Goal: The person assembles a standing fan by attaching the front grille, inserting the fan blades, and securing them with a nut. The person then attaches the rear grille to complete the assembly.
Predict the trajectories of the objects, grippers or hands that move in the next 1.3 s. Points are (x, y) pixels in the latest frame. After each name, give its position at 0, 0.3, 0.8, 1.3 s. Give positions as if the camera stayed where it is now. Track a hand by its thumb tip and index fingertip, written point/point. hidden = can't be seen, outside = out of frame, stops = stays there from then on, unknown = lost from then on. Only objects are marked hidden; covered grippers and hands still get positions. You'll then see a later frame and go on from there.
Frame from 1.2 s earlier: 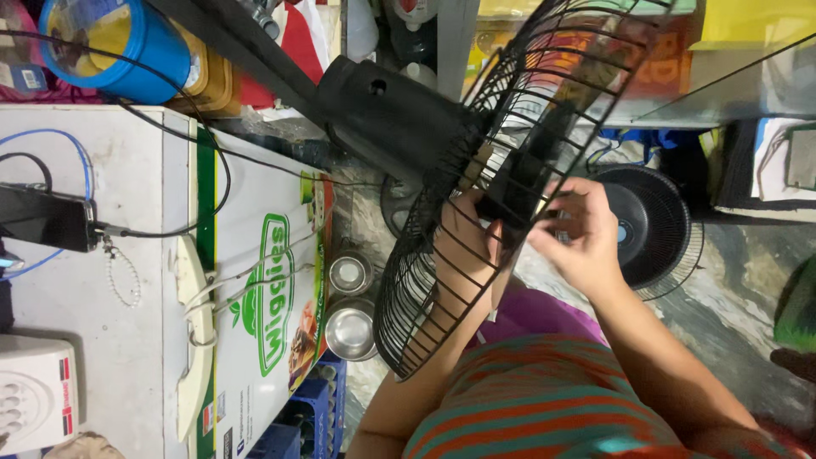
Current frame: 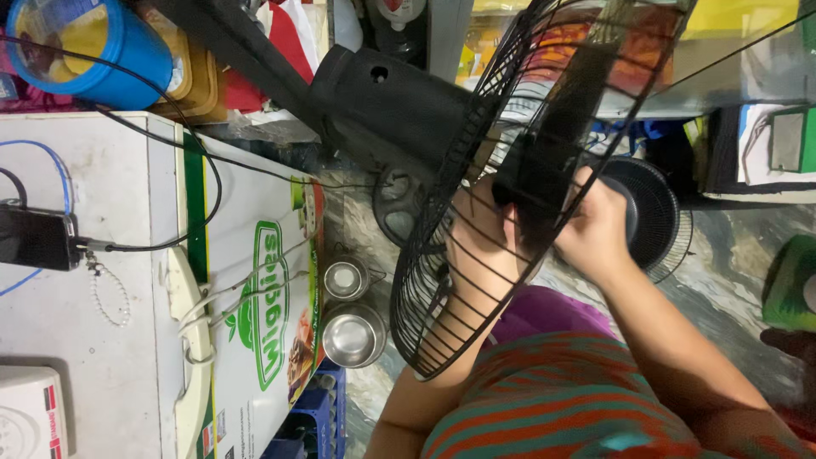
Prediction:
black fan blades: (551, 156) (549, 168) (552, 176) (545, 165)
right hand: (532, 203)/(555, 183) (502, 221)/(529, 174) (514, 210)/(512, 187) (556, 207)/(545, 187)

